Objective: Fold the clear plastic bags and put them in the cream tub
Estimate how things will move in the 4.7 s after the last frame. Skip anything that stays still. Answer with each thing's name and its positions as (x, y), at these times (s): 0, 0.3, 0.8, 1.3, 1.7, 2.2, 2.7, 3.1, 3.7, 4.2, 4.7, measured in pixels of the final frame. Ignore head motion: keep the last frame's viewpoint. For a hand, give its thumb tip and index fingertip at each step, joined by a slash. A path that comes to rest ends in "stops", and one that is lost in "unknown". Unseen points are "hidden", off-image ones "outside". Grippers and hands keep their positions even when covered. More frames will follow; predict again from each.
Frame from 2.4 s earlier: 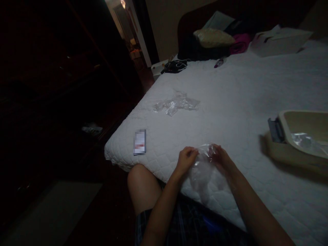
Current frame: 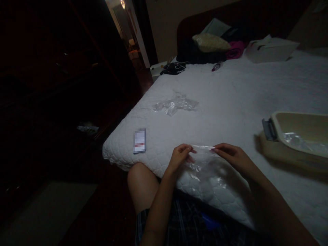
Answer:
clear plastic bag: (206, 168) (211, 158) (218, 150) (210, 155) (209, 155) (209, 154) (208, 154) (210, 151) (210, 151) (204, 155) (203, 155)
left hand: (193, 145)/(193, 150) (199, 157)/(194, 151) (192, 154)/(190, 150) (188, 148)/(186, 147) (187, 150)/(187, 148) (194, 149)/(195, 140) (192, 149)/(193, 140) (180, 142)/(183, 141) (181, 151)/(187, 147) (189, 147)/(188, 143) (190, 148)/(190, 146)
right hand: (213, 149)/(212, 151) (225, 138)/(224, 138) (235, 126)/(236, 122) (211, 128)/(212, 127) (217, 129)/(216, 124) (213, 152)/(210, 138) (217, 140)/(215, 137) (185, 164)/(183, 163) (189, 152)/(188, 153) (199, 144)/(199, 142) (200, 146)/(199, 148)

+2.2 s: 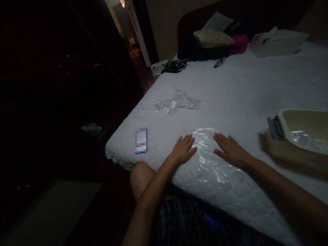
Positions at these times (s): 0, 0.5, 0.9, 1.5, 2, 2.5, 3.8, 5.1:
left hand: (196, 149)/(196, 140) (194, 149)/(194, 140) (181, 142)/(184, 140) (182, 151)/(188, 147) (190, 147)/(190, 143) (191, 148)/(191, 146) (196, 158)/(199, 154) (200, 160)/(200, 157)
right hand: (215, 151)/(212, 137) (219, 139)/(217, 136) (186, 164)/(184, 163) (190, 152)/(189, 153) (201, 144)/(200, 142) (202, 146)/(201, 148) (205, 174)/(200, 174) (206, 152)/(208, 148)

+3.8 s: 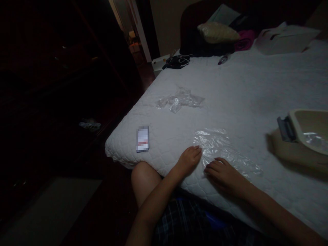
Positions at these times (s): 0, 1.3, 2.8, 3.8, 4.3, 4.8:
clear plastic bag: (218, 150) (212, 153) (216, 149) (216, 145) (217, 144) (220, 149)
left hand: (200, 158)/(203, 154) (205, 161)/(205, 157) (210, 169)/(212, 165) (210, 169)/(211, 167) (211, 168)/(213, 165) (212, 170)/(216, 166)
right hand: (210, 175)/(205, 175) (211, 153)/(213, 148) (230, 171)/(221, 167) (222, 160)/(219, 156) (217, 158)/(214, 158) (246, 163)/(241, 158)

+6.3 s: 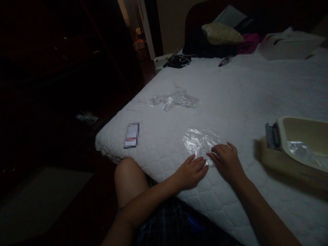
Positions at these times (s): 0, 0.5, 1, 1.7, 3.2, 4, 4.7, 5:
left hand: (202, 175)/(208, 168) (202, 175)/(210, 169) (201, 173)/(208, 166) (202, 175)/(209, 168) (202, 174)/(207, 167) (200, 173)/(207, 167) (179, 135)/(180, 137) (184, 132)/(184, 136)
right hand: (209, 153)/(211, 153) (227, 154)/(226, 150) (232, 164)/(228, 158) (221, 158)/(222, 159) (211, 155)/(216, 151) (211, 160)/(211, 157) (223, 142)/(220, 143) (216, 137)/(215, 140)

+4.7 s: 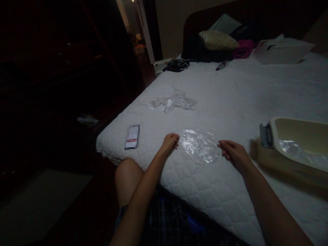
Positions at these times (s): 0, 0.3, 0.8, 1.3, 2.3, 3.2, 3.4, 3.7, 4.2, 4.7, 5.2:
left hand: (179, 136)/(180, 138) (183, 133)/(183, 136) (186, 133)/(186, 132) (187, 134)/(187, 133) (183, 132)/(183, 130) (186, 137)/(185, 137) (186, 137)/(185, 137) (188, 139)/(185, 137) (187, 139)/(185, 137) (198, 153)/(200, 147) (206, 163)/(206, 156)
right hand: (220, 142)/(218, 143) (214, 137)/(213, 140) (212, 136)/(212, 136) (214, 138)/(213, 137) (221, 139)/(219, 138) (215, 148)/(214, 144) (210, 150)/(213, 143) (208, 148)/(213, 142) (210, 147)/(214, 141) (209, 149)/(215, 139) (217, 148)/(217, 148)

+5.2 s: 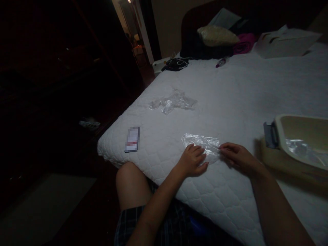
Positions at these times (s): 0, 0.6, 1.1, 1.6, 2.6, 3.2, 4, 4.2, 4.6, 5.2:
left hand: (208, 165)/(208, 158) (206, 164)/(208, 155) (204, 164)/(206, 153) (184, 146)/(186, 145) (186, 147)/(184, 145) (185, 146)/(184, 145) (188, 144)/(186, 145) (189, 146)/(186, 144) (189, 146)/(185, 145) (189, 150)/(185, 148)
right hand: (219, 149)/(219, 149) (216, 161)/(215, 157) (217, 154)/(218, 154) (219, 152)/(220, 152) (214, 150)/(217, 148) (214, 151)/(216, 148) (213, 151)/(216, 147) (214, 149)/(216, 146) (212, 153)/(216, 149) (213, 152)/(216, 152)

